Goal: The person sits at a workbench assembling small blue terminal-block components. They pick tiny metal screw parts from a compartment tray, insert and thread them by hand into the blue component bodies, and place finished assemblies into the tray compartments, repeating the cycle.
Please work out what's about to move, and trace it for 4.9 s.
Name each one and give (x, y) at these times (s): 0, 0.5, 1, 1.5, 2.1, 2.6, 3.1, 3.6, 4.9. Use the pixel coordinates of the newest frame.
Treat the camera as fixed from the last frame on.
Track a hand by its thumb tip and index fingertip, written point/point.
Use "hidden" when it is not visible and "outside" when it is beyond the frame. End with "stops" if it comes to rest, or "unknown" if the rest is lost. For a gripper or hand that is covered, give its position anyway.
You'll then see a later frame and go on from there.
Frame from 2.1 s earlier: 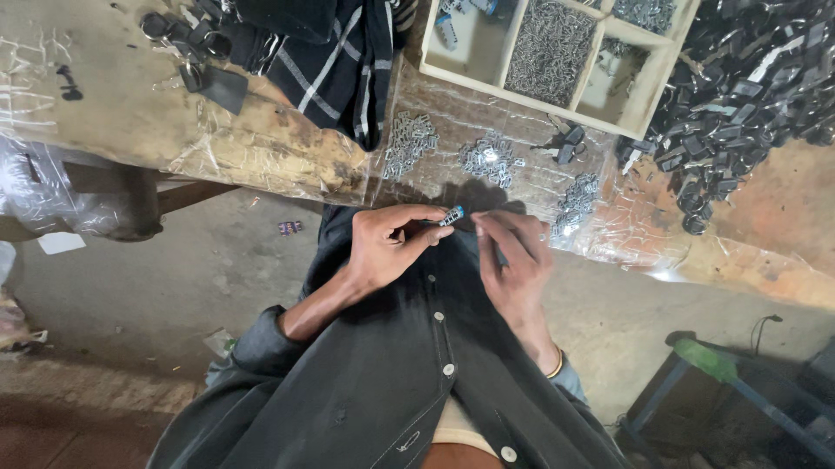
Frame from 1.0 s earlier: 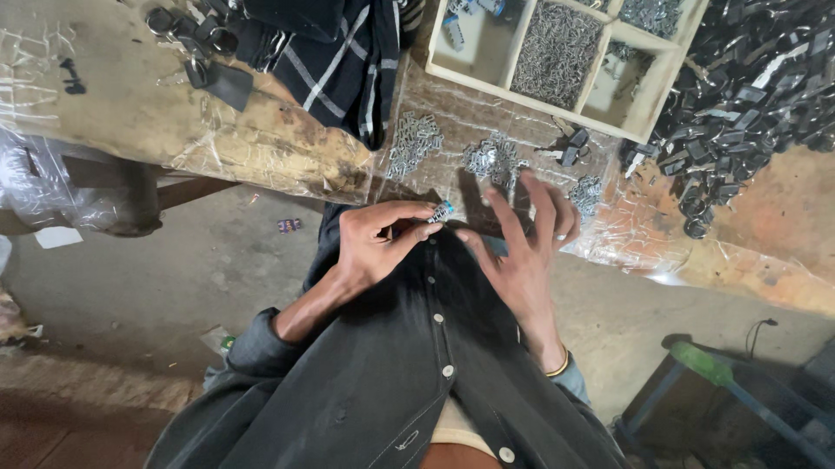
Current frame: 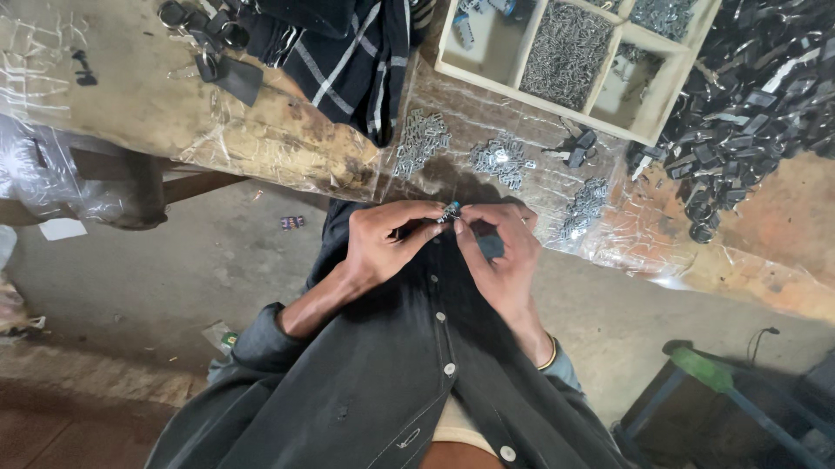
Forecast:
small blue-tipped metal cylinder: (449, 212) (427, 202) (425, 205) (448, 211) (456, 219) (459, 226) (459, 220) (463, 218) (455, 215)
left hand: (437, 228)/(435, 209) (419, 217)/(413, 201) (418, 219)/(412, 202) (440, 228)/(434, 210) (441, 237)/(443, 226) (448, 240)/(444, 223) (449, 234)/(445, 216) (445, 233)/(448, 216) (446, 229)/(442, 210)
right hand: (461, 224)/(468, 213) (454, 192)/(455, 168) (456, 231)/(460, 223) (467, 219)/(468, 207) (462, 235)/(474, 223) (517, 252)/(539, 233) (496, 238)/(510, 231) (468, 228)/(484, 209) (483, 231)/(490, 222)

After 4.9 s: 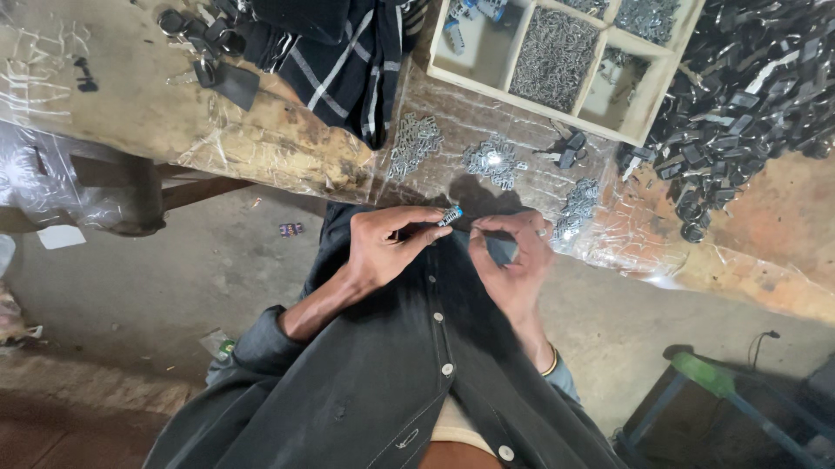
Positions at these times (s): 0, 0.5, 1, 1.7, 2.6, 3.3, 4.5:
small blue-tipped metal cylinder: (450, 216) (455, 218) (466, 260) (456, 221) hidden hidden hidden
black-headed keys on a ring: (568, 149) (568, 149) (568, 149) (511, 220) hidden hidden hidden
left hand: (441, 231)/(437, 211) (434, 233)/(441, 219) (460, 268)/(465, 251) (452, 225)/(459, 211) (457, 262)/(457, 241) (450, 56)/(473, 28) (448, 46)/(438, 29)
right hand: (478, 232)/(485, 223) (454, 239)/(468, 222) (470, 268)/(478, 238) (506, 226)/(516, 208) (683, 147)/(709, 139) (667, 183)/(685, 160) (570, 151)/(590, 131)

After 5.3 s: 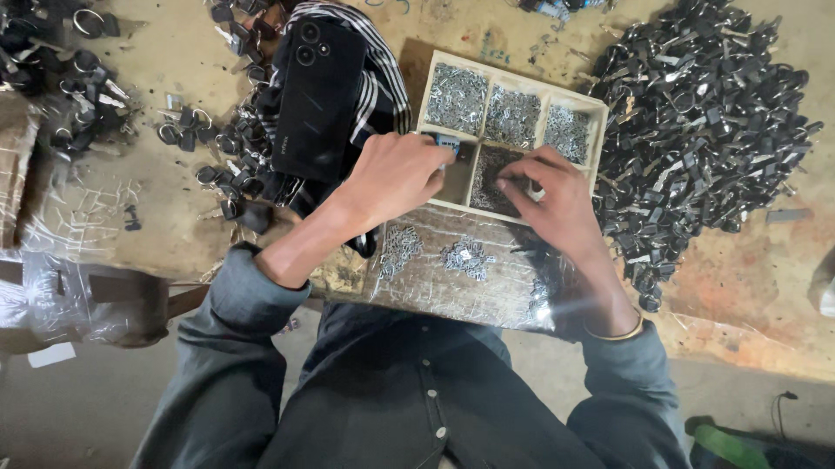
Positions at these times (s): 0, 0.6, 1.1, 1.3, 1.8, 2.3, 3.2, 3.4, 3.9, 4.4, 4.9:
small blue-tipped metal cylinder: (446, 145) (489, 172) (488, 179) (488, 180) (487, 185) (491, 179) (488, 187) stops
left hand: (436, 175)/(446, 162) (483, 182)/(492, 165) (488, 190)/(489, 170) (486, 194)/(490, 173) (485, 195)/(488, 177) (482, 190)/(490, 172) (486, 199)/(486, 182) (487, 198)/(487, 183) (490, 200)/(489, 184) stops

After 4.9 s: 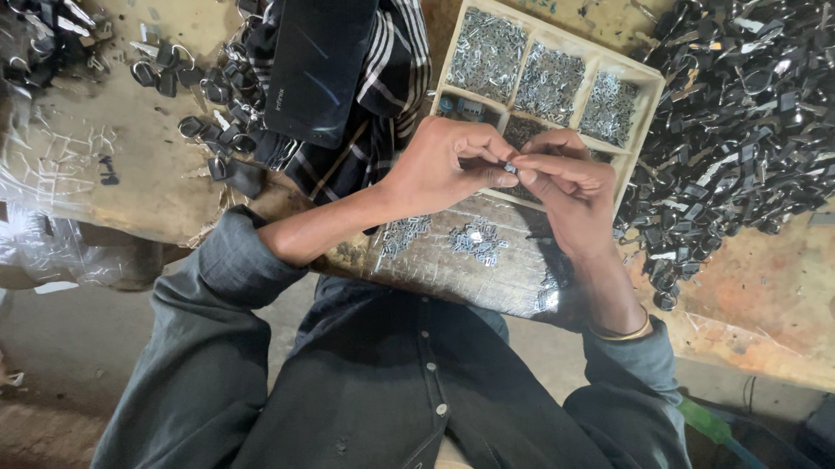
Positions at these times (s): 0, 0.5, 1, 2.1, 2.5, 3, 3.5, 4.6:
left hand: (510, 181)/(515, 164) (508, 181)/(515, 166) (509, 179)/(515, 160) (502, 165)/(511, 151) (503, 163)/(511, 147) (501, 163)/(508, 147) (505, 167)/(508, 152) (501, 172)/(505, 157)
right hand: (522, 177)/(521, 162) (522, 177)/(521, 164) (522, 173)/(530, 159) (552, 152)/(550, 134) (516, 175)/(525, 163) (537, 157)/(539, 148) (533, 158)/(535, 150) (528, 171)/(530, 158)

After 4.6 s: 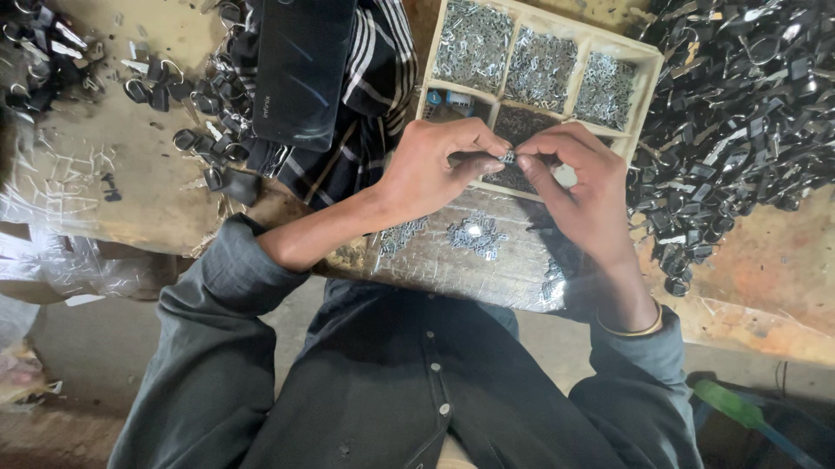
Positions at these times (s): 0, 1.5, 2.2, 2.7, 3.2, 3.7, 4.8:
small blue-tipped metal cylinder: (508, 158) (446, 297) (444, 285) (447, 281) (400, 265) (412, 269) (429, 278)
left hand: (496, 164)/(500, 150) (436, 306)/(439, 283) (435, 296)/(434, 279) (435, 295)/(437, 282) (394, 280)/(388, 262) (405, 285)/(402, 267) (418, 292)/(419, 278)
right hand: (523, 162)/(525, 149) (513, 298)/(549, 272) (474, 298)/(476, 292) (455, 295)/(459, 286) (426, 261)/(434, 238) (442, 296)/(440, 284) (437, 291)/(453, 277)

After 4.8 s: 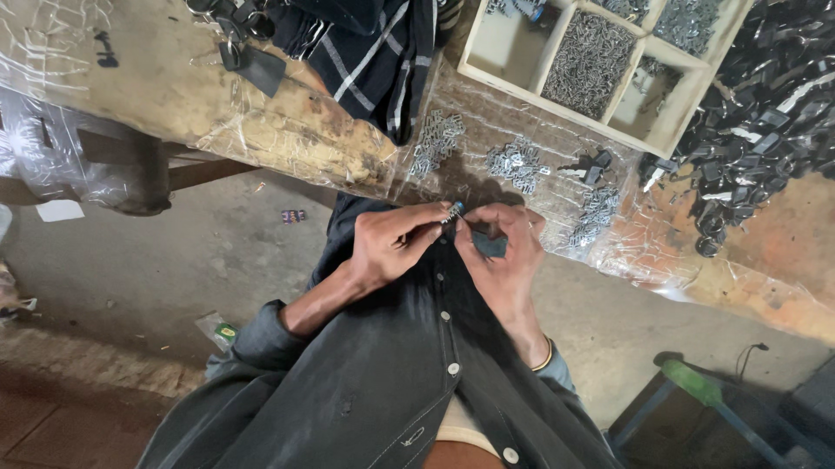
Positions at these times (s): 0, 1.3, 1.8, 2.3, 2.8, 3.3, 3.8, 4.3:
small blue-tipped metal cylinder: (451, 212) (443, 204) (414, 189) (431, 199) (460, 213) (471, 226) (466, 223) (466, 218)
left hand: (437, 227)/(442, 211) (429, 218)/(434, 203) (404, 204)/(402, 185) (424, 214)/(421, 196) (451, 229)/(451, 206) (459, 239)/(459, 224) (455, 237)/(454, 218) (455, 233)/(455, 214)
right hand: (460, 227)/(480, 213) (448, 220)/(454, 206) (429, 226)/(443, 179) (460, 229)/(459, 221) (475, 230)/(478, 220) (492, 240)/(494, 222) (507, 248)/(551, 218) (510, 259)/(515, 253)

